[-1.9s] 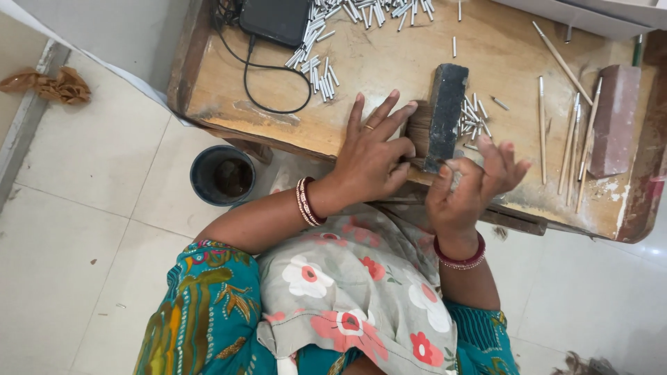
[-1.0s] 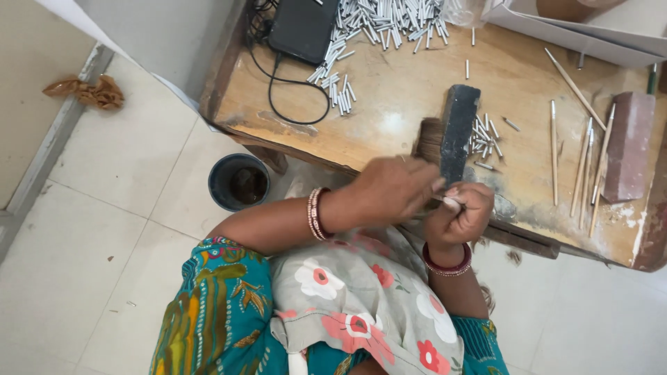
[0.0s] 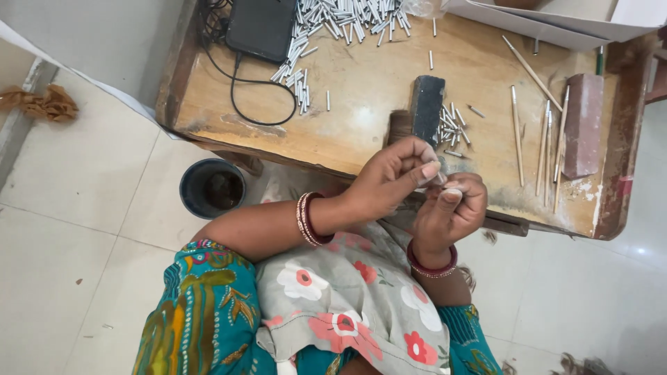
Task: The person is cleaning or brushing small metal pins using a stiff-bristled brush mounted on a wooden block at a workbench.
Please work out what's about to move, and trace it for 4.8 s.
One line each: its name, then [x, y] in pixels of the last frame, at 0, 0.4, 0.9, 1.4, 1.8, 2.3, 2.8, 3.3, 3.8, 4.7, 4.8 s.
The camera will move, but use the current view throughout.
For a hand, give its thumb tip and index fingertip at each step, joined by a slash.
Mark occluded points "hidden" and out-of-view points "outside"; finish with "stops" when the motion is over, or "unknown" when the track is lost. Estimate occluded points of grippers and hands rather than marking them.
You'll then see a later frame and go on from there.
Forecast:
small silver metal tube: [440, 177] [438, 185] [437, 189] [437, 200] [433, 199] hidden hidden hidden hidden hidden hidden
small silver metal tube: [327, 101] [327, 101] [327, 101] [327, 101] [327, 101] [327, 101] [327, 101] [327, 101] [327, 101] [386, 146] [393, 151]
left hand: [432, 173]/[435, 168] [423, 176]/[430, 173] [423, 192]/[427, 184] [424, 195]/[424, 193] [419, 198]/[423, 197] [398, 176]/[405, 111] [368, 141]/[353, 105] [387, 172]/[382, 165] [416, 183]/[406, 185] [330, 101]/[334, 90] [334, 97]/[338, 79]
right hand: [449, 195]/[448, 187] [453, 202]/[453, 191] [429, 196]/[446, 193] [446, 193]/[451, 197] [439, 193]/[443, 196] [415, 175]/[429, 165] [396, 167]/[400, 165] [399, 164]/[403, 165] [427, 188]/[433, 188] [456, 192]/[456, 189] [457, 193]/[459, 190]

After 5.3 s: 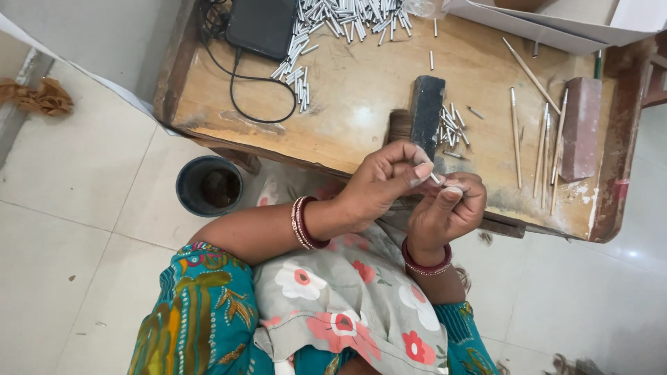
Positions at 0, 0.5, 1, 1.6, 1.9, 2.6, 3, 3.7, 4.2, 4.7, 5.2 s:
small silver metal tube: [435, 178] [435, 190] [433, 194] [428, 195] [427, 191] hidden hidden hidden hidden hidden hidden
left hand: [424, 169]/[427, 167] [418, 182]/[422, 181] [420, 190]/[423, 189] [417, 191]/[424, 190] [414, 189]/[417, 188] [402, 175]/[396, 99] [410, 178]/[400, 121] [385, 174]/[382, 163] [408, 178]/[399, 169] [417, 189]/[406, 191] [301, 98]/[300, 91]
right hand: [454, 194]/[451, 186] [446, 198]/[459, 199] [439, 192]/[448, 196] [434, 188]/[437, 194] [429, 189]/[435, 196] [452, 148]/[466, 145] [414, 178]/[425, 172] [394, 166]/[400, 166] [426, 184]/[437, 181] [418, 189]/[424, 186] [442, 191]/[445, 187]

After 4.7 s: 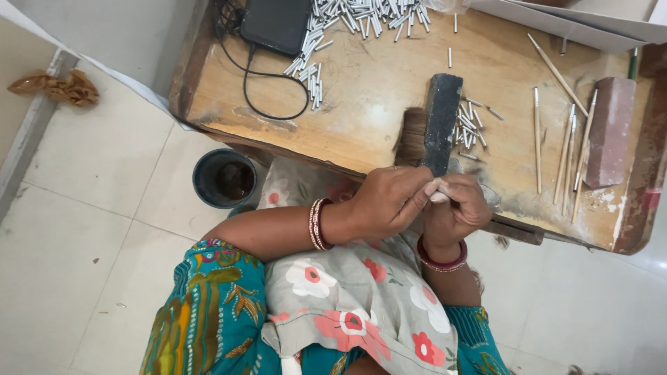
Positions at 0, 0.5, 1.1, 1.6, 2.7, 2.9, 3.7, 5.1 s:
small silver metal tube: hidden hidden [446, 174] [454, 191] [451, 205] [447, 205] hidden hidden
left hand: [433, 189]/[421, 191] [316, 93]/[316, 85] [440, 177]/[445, 168] [441, 180]/[446, 179] [438, 199]/[436, 197] [434, 202]/[440, 198] [438, 180]/[433, 111] [409, 139]/[402, 94]
right hand: [434, 189]/[440, 186] [459, 192]/[462, 188] [462, 201]/[462, 194] [469, 208]/[471, 198] [454, 199]/[460, 202] [461, 198]/[460, 202] [435, 172]/[448, 162] [447, 118]/[451, 113]

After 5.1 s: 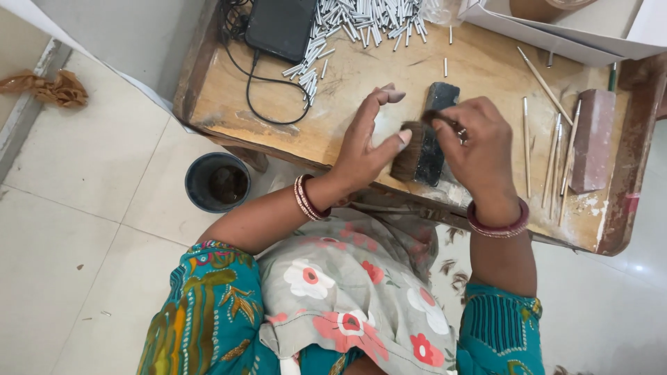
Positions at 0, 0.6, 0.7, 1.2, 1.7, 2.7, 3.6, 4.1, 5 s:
bundle of brown bristles: [410, 149] [415, 133] [418, 130] [415, 137] stops
left hand: [406, 141]/[400, 98] [406, 115]/[417, 93] [409, 118]/[423, 97] [389, 164]/[388, 145] [405, 149]/[405, 110] [398, 173]/[395, 164] [429, 186]/[419, 189] [319, 62]/[319, 43] [439, 176]/[442, 176]
right hand: [442, 121]/[446, 117] [397, 185]/[410, 146] [390, 184]/[408, 146] [400, 182]/[412, 163] [413, 181]/[435, 166] [408, 164]/[414, 165] [428, 188]/[432, 186] [465, 190]/[466, 187] [465, 202]/[466, 196]

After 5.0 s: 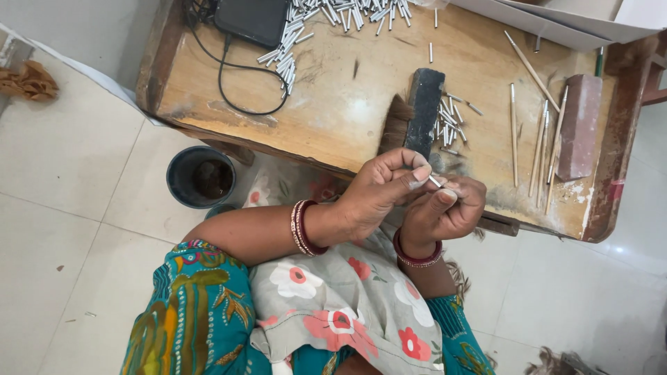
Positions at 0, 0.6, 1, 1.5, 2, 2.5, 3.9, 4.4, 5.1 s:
small silver metal tube: [435, 181] [435, 189] [436, 197] [447, 149] hidden hidden hidden hidden hidden
small silver metal tube: hidden hidden hidden hidden hidden hidden hidden [434, 175] [431, 193]
left hand: [421, 171]/[425, 171] [423, 184]/[427, 182] [423, 192]/[425, 190] [402, 155]/[400, 118] [365, 130]/[349, 87] [384, 172]/[381, 162] [304, 32]/[305, 29] [427, 172]/[430, 167] [421, 186]/[425, 184]
right hand: [448, 197]/[449, 191] [440, 192]/[452, 195] [437, 192]/[446, 194] [440, 160]/[456, 153] [395, 166]/[400, 164] [394, 163]/[400, 162] [445, 191]/[448, 187] [446, 193]/[444, 186] [429, 193]/[444, 195]

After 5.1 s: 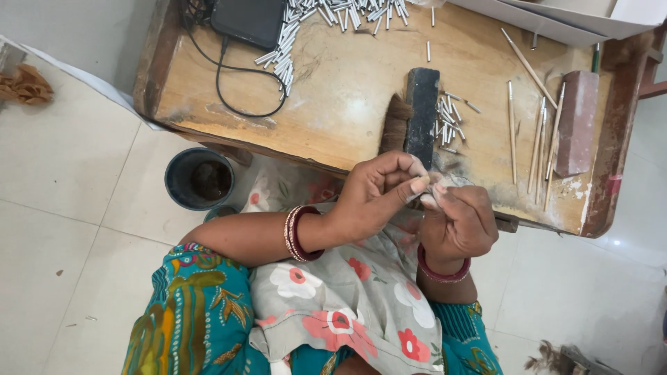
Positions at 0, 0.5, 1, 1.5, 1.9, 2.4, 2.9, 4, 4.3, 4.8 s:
small silver metal tube: hidden hidden hidden hidden hidden hidden hidden hidden [418, 119] [437, 184]
left hand: [420, 184]/[423, 181] [417, 186]/[420, 184] [414, 184]/[421, 182] [396, 171]/[404, 105] [371, 134]/[353, 88] [382, 169]/[378, 163] [421, 185]/[407, 187] [289, 34]/[291, 28] [402, 129]/[411, 119] [424, 177]/[428, 174]
right hand: [428, 191]/[443, 192] [428, 192]/[445, 191] [421, 187]/[434, 190] [410, 176]/[423, 166] [392, 164]/[398, 165] [393, 161]/[398, 164] [426, 183]/[433, 187] [447, 186]/[452, 180] [449, 190]/[448, 183] [452, 199]/[451, 191]

